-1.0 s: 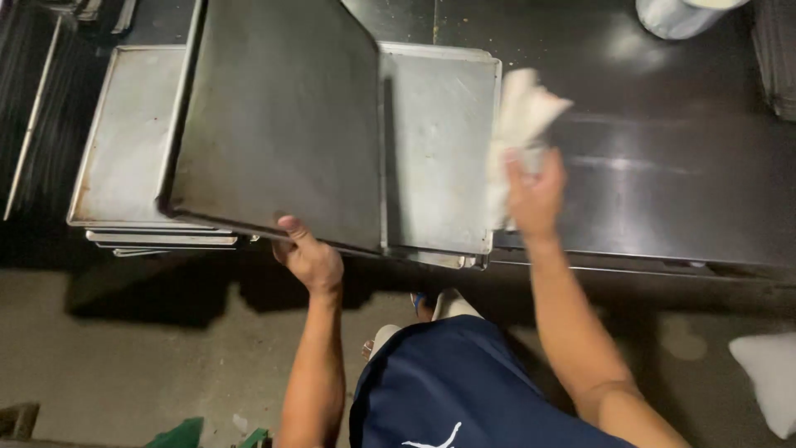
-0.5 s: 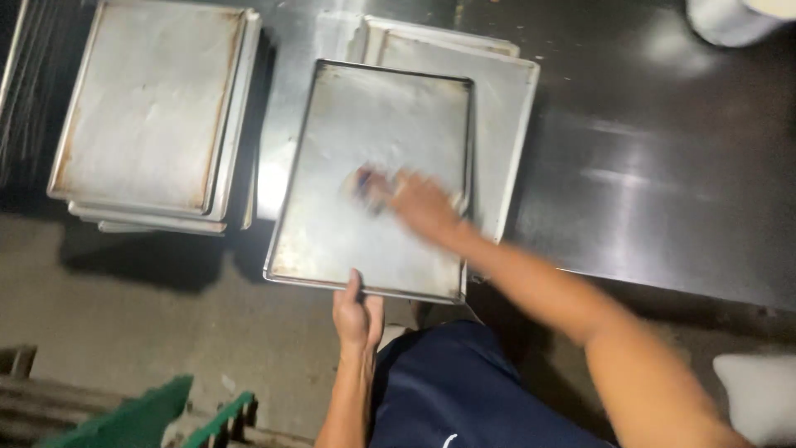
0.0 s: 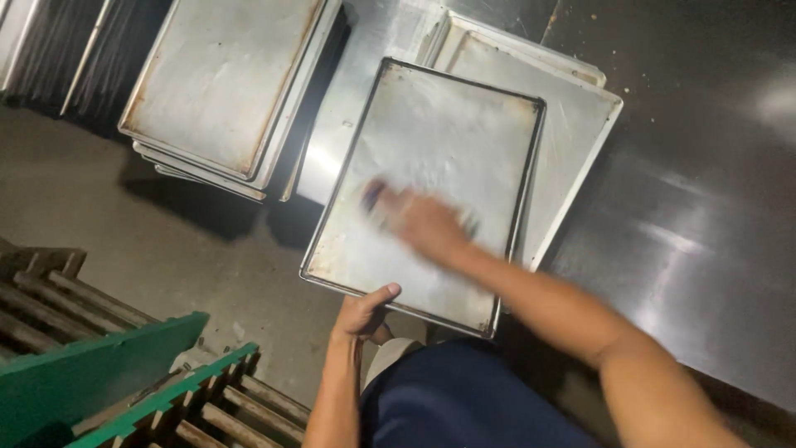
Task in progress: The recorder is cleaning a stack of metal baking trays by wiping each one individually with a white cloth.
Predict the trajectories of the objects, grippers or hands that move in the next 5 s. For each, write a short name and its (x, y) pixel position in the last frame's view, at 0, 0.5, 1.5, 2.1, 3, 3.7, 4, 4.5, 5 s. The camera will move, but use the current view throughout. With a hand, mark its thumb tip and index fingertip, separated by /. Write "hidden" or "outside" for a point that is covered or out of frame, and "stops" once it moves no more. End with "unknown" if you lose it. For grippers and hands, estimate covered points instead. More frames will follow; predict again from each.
white cloth: (396, 209) (393, 116) (511, 286) (445, 260) (588, 112) (457, 141) (498, 28) (406, 192) (488, 333)
metal baking tray with dark rim: (429, 193) (416, 221) (223, 82) (205, 79) stops
metal baking tray with perforated rim: (510, 162) (510, 162) (510, 162) (483, 172) (478, 176) (480, 170) (474, 168) (485, 165) (489, 170)
left hand: (392, 290)/(386, 262) (374, 298)/(377, 279) (196, 175)/(222, 149) (418, 276)/(423, 277) (406, 268)/(406, 282) (409, 269)/(411, 283) (412, 263)/(410, 276) (425, 263)/(425, 280) (423, 271)/(434, 279)
right hand: (395, 228)/(389, 188) (377, 135)/(376, 92) (497, 273)/(525, 253) (440, 286)/(439, 248) (590, 131)/(573, 102) (469, 147)/(438, 130) (495, 29)/outside (399, 200)/(397, 167) (474, 333)/(473, 295)

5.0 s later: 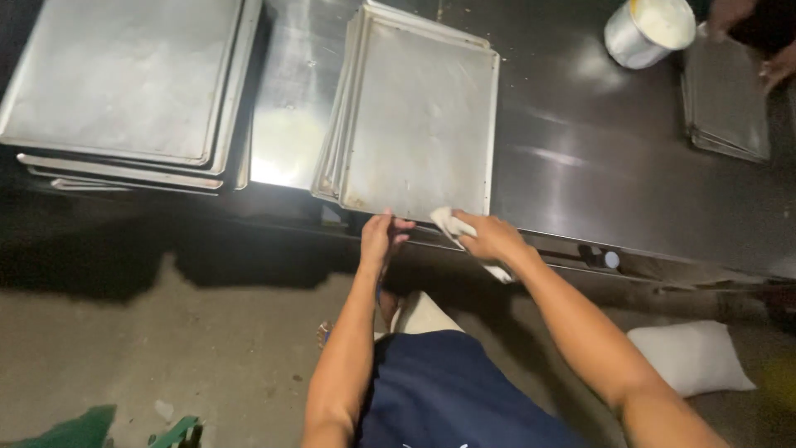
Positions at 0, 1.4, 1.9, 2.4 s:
white cloth: (465, 236) (408, 7) (417, 222) (591, 264)
metal baking tray with perforated rim: (420, 122) (435, 106) (424, 118) (437, 142)
left hand: (392, 213)/(402, 218) (381, 211)/(386, 234) (381, 228)/(385, 227) (443, 232)/(466, 209)
right hand: (455, 240)/(444, 212) (416, 16)/outside (425, 236)/(406, 204) (596, 249)/(603, 237)

